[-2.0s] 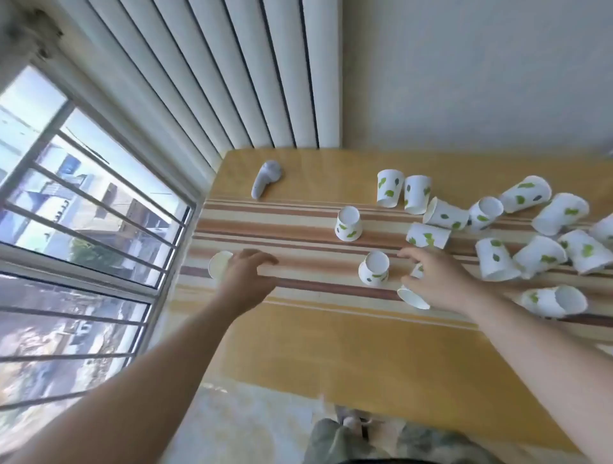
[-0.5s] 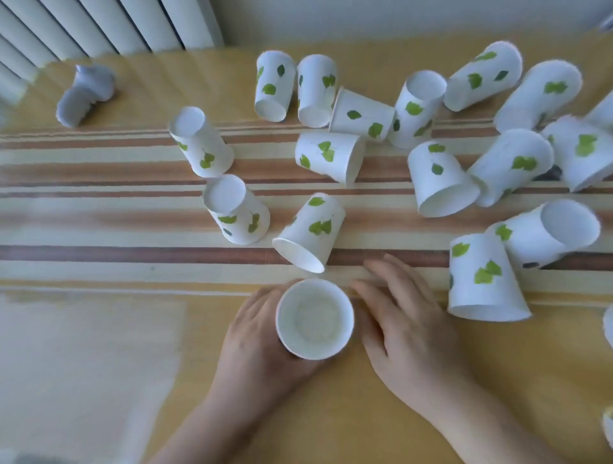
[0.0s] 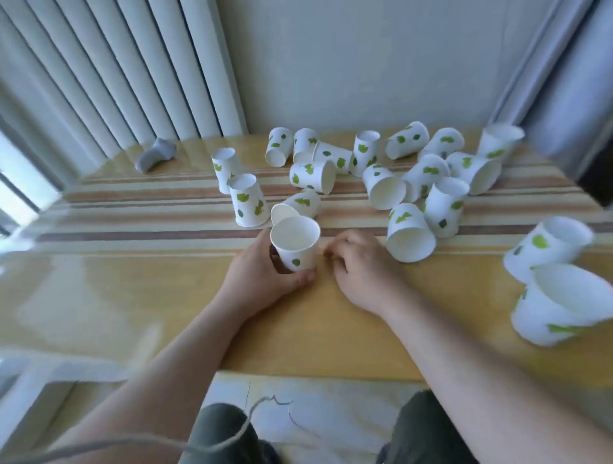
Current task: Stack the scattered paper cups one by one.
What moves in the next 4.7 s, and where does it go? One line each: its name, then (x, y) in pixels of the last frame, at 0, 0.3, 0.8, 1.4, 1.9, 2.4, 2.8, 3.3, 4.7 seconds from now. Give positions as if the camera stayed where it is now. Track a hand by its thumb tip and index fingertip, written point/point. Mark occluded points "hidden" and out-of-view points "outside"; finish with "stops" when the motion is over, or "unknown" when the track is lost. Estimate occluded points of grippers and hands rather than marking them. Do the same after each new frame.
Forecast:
leaf-print paper cup (base of nested stack): (295, 244) (299, 258) (296, 246) (307, 262) (346, 227) (358, 217) (352, 224) (343, 221) (302, 193)
leaf-print paper cup: (409, 232) (409, 232) (385, 210) (323, 228) (332, 228) hidden hidden hidden hidden
leaf-print paper cup: (298, 208) (298, 208) (298, 208) (298, 208) (297, 207) (329, 163) (355, 184) (347, 210) hidden
leaf-print paper cup: (248, 200) (248, 200) (248, 200) (248, 200) (248, 200) (248, 200) (248, 200) (248, 202) (299, 191)
left hand: (316, 277)/(290, 231) (318, 293)/(295, 251) (317, 278)/(298, 257) (277, 288)/(308, 259) (307, 235)/(298, 200) (313, 167)/(310, 141) (340, 179)/(348, 173) (249, 221)/(242, 192) (293, 195)/(273, 161)
right hand: (337, 257)/(327, 251) (382, 297)/(372, 275) (364, 229)/(388, 198) (317, 264)/(338, 175) (319, 258)/(335, 213) (334, 244)/(351, 211) (333, 248)/(350, 216) (329, 249)/(344, 213) (290, 224)/(308, 191)

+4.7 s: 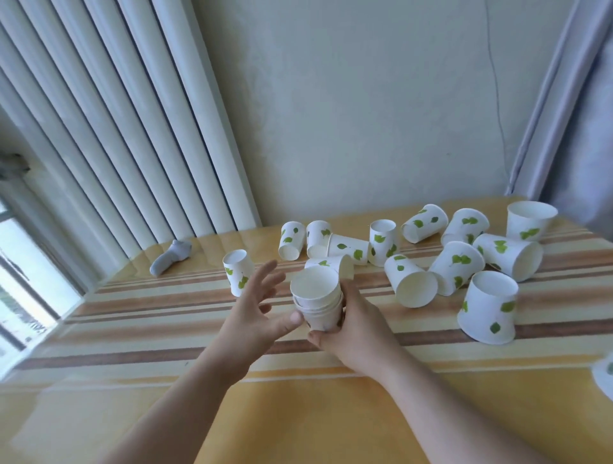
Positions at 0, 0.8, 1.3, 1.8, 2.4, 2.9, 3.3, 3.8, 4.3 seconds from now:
leaf-print paper cup (base of nested stack): (319, 304) (319, 305) (324, 312) (310, 306) (270, 296) (282, 296) (291, 306) (292, 302) (289, 298)
leaf-print paper cup: (239, 272) (247, 255) (304, 260) (307, 290) hidden hidden hidden hidden hidden
leaf-print paper cup: (331, 266) (331, 266) (331, 266) (331, 266) (328, 272) (339, 257) (313, 292) (318, 285) (304, 276)
left hand: (308, 311)/(285, 266) (251, 248)/(241, 254) (323, 280)/(306, 260) (325, 335)/(313, 305) (282, 319)/(272, 299) (286, 324)/(281, 284) (296, 332)/(293, 283) (298, 329)/(290, 280) (300, 325)/(290, 288)
right hand: (308, 336)/(326, 294) (307, 336)/(321, 293) (309, 333)/(326, 295) (315, 343)/(311, 304) (332, 299)/(344, 247) (340, 260)/(345, 255) (308, 306)/(330, 254) (327, 285)/(322, 253) (345, 268)/(338, 238)

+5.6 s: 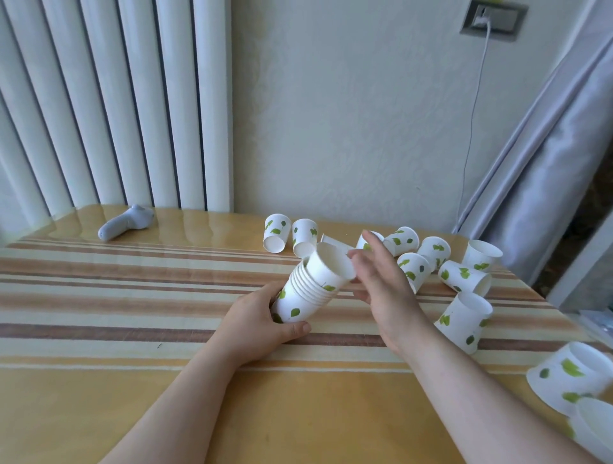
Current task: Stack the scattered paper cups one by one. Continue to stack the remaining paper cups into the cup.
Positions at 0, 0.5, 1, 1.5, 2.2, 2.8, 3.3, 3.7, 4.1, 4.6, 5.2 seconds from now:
leaf-print paper cup (base of nested stack): (301, 295) (298, 286) (296, 282) (299, 285) (354, 281) (346, 276) (346, 278) (347, 286) (345, 285) (344, 277) (345, 278)
leaf-print paper cup: (329, 267) (309, 268) hidden hidden hidden hidden hidden hidden hidden hidden hidden
leaf-print paper cup: (335, 244) (335, 244) (342, 261) (340, 242) (357, 259) hidden hidden hidden hidden hidden hidden
leaf-print paper cup: (276, 232) (276, 232) (276, 232) (276, 232) (276, 232) (279, 231) (271, 221) (344, 239) (347, 243) (340, 258) hidden
leaf-print paper cup: (305, 236) (305, 236) (305, 236) (305, 236) (305, 236) (305, 236) (305, 236) (305, 236) (305, 236) (317, 236) (274, 221)
left hand: (309, 327)/(298, 289) (304, 317)/(287, 288) (304, 313)/(287, 292) (307, 319)/(293, 292) (301, 316)/(292, 306) (283, 222)/(254, 215) (289, 233)/(265, 217) (366, 264)/(345, 216) (342, 235)/(322, 215) (348, 237)/(317, 209) (308, 225)/(299, 210)
right hand: (352, 255)/(359, 227) (317, 270)/(334, 225) (336, 275)/(347, 256) (336, 245)/(344, 231) (338, 298)/(351, 267) (336, 304)/(345, 284) (334, 304)/(345, 277) stops

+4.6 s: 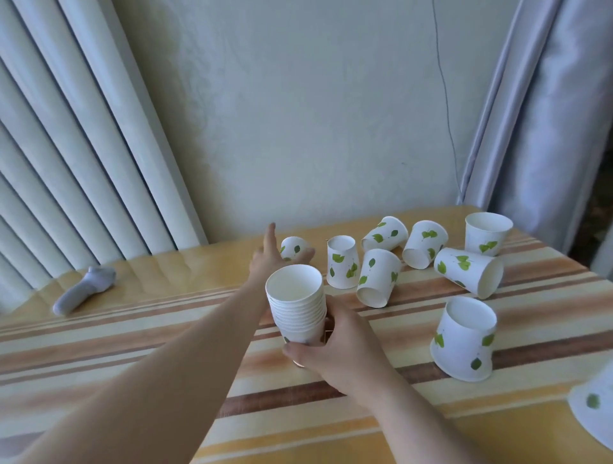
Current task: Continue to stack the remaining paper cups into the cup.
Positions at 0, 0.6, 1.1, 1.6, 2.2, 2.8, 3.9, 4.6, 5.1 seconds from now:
leaf-print paper cup (base of nested stack): (298, 311) (297, 313) (301, 323) (276, 323) (233, 340) (260, 334) (271, 349) (267, 352) (269, 360)
leaf-print paper cup: (293, 251) (224, 254) (275, 272) (274, 296) hidden hidden hidden hidden hidden
leaf-print paper cup: (377, 277) (377, 277) (377, 277) (377, 277) (371, 275) (370, 280) (294, 325) hidden hidden
leaf-print paper cup: (465, 338) (465, 338) (465, 338) (465, 338) (465, 338) (465, 338) (452, 346) (405, 344) (303, 334)
left hand: (313, 250)/(275, 225) (241, 257)/(232, 240) (301, 306)/(266, 238) (294, 362)/(280, 328) (257, 367)/(240, 327) (271, 384)/(241, 347) (276, 402)/(254, 351) (273, 405)/(251, 350) (276, 408)/(262, 352)
right hand: (285, 349)/(300, 311) (285, 350)/(297, 312) (283, 350)/(298, 311) (265, 378)/(276, 327) (368, 274)/(407, 254) (348, 290)/(378, 264) (447, 340)/(443, 300) (378, 370)/(396, 317) (282, 360)/(298, 313)

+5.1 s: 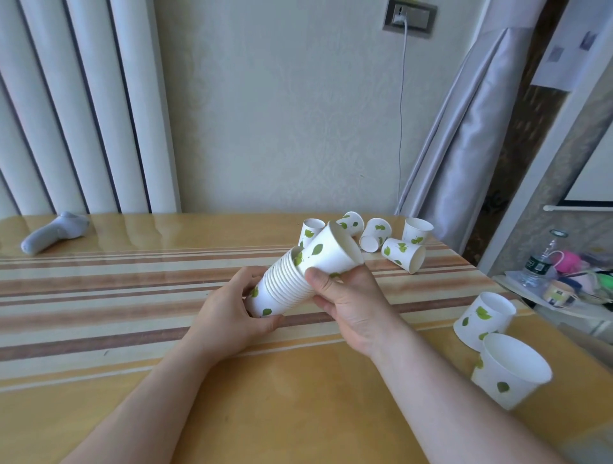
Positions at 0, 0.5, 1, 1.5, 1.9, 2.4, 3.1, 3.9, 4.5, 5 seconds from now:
leaf-print paper cup (base of nested stack): (278, 287) (361, 324) (431, 337) (415, 325) (427, 338) (416, 327) (394, 308) (380, 309) (350, 252) (346, 251)
leaf-print paper cup: (329, 252) (393, 298) (459, 320) hidden hidden hidden hidden hidden hidden hidden
leaf-print paper cup: (511, 370) (511, 370) (511, 370) (512, 377) (516, 287) (441, 298) hidden hidden hidden hidden
leaf-print paper cup: (484, 320) (484, 320) (484, 320) (484, 320) (484, 320) (484, 320) (449, 315) (432, 266) (367, 234) hidden
leaf-print paper cup: (403, 255) (403, 255) (403, 255) (403, 255) (403, 255) (403, 255) (403, 255) (402, 252) (402, 251) (418, 224)
left hand: (280, 320)/(273, 281) (361, 375)/(347, 324) (425, 394)/(416, 326) (414, 377)/(397, 340) (422, 386)/(413, 321) (413, 376)/(401, 321) (395, 352)/(384, 304) (386, 348)/(371, 298) (350, 284)/(338, 244) (339, 283)/(336, 245)
right hand: (303, 274)/(309, 251) (395, 333)/(402, 285) (504, 368)/(520, 311) (508, 371)/(514, 321) (534, 283)/(540, 261) (486, 332)/(519, 274) (440, 331)/(457, 294) (425, 292)/(440, 246) (395, 261)/(415, 238) (423, 227)/(421, 216)

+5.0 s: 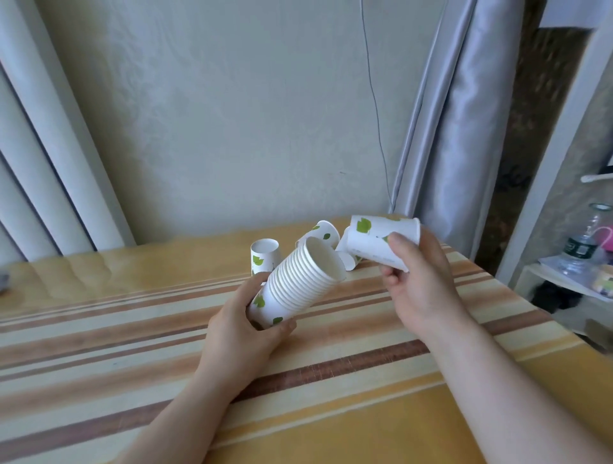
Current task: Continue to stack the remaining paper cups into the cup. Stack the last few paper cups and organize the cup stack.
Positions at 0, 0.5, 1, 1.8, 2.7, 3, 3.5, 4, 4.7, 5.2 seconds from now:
leaf-print paper cup (base of nested stack): (295, 284) (292, 291) (305, 280) (300, 284) (300, 284) (302, 287) (304, 290) (272, 276) (258, 262) (269, 264)
leaf-print paper cup: (383, 239) (341, 254) (307, 255) hidden hidden hidden hidden hidden hidden hidden
leaf-print paper cup: (265, 256) (265, 256) (265, 256) (265, 256) (225, 244) (271, 208) (295, 232) (264, 240) hidden hidden
leaf-print paper cup: (347, 254) (347, 254) (347, 254) (347, 254) (347, 254) (347, 254) (347, 254) (347, 254) (347, 245) (336, 193)
left hand: (292, 327)/(277, 279) (294, 327)/(275, 274) (311, 340)/(298, 287) (284, 253)/(260, 207) (241, 252)/(234, 244) (300, 202)/(266, 181) (325, 257)/(283, 205) (304, 306)/(280, 285) (278, 293)/(251, 288) (282, 301)/(259, 268)
right hand: (390, 243)/(391, 225) (328, 270)/(344, 232) (285, 327)/(294, 288) (288, 324)/(301, 283) (289, 325)/(302, 285) (288, 322)/(302, 283) (287, 321)/(301, 281) (331, 331)/(311, 277) (334, 240)/(362, 232) (327, 197)/(330, 183)

